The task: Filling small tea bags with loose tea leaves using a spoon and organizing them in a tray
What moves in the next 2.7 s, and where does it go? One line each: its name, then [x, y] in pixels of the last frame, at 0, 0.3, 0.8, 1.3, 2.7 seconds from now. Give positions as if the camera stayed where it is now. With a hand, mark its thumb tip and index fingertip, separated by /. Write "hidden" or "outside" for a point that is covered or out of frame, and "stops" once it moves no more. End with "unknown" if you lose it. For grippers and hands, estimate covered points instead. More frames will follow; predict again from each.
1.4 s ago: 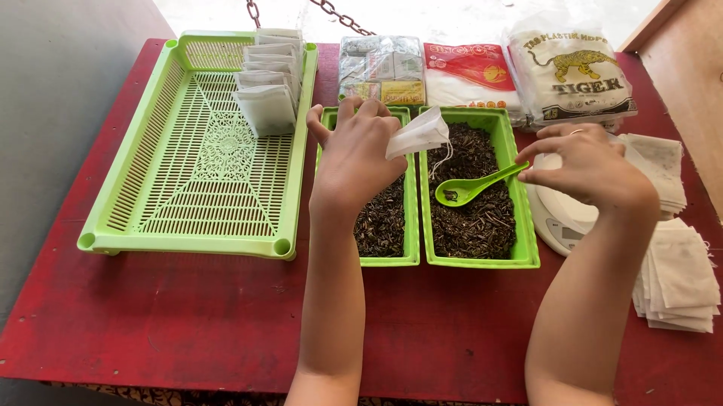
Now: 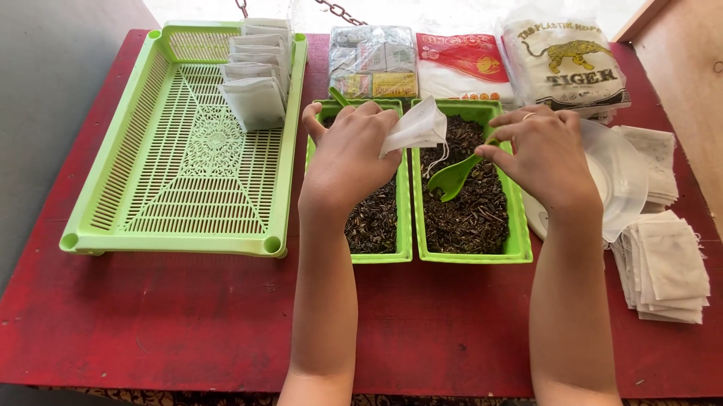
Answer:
green plastic spoon: [462, 171] [482, 174] [456, 172] [459, 205] [463, 165]
white drawstring tea bag: [416, 127] [414, 129] [406, 116] [409, 115] [415, 114]
left hand: [389, 148]/[395, 144] [390, 149]/[394, 144] [385, 140]/[388, 132] [387, 139]/[390, 131] [394, 136]/[395, 129]
right hand: [475, 151]/[486, 143] [504, 166]/[511, 157] [462, 155]/[472, 148] [469, 184]/[475, 174] [467, 156]/[475, 148]

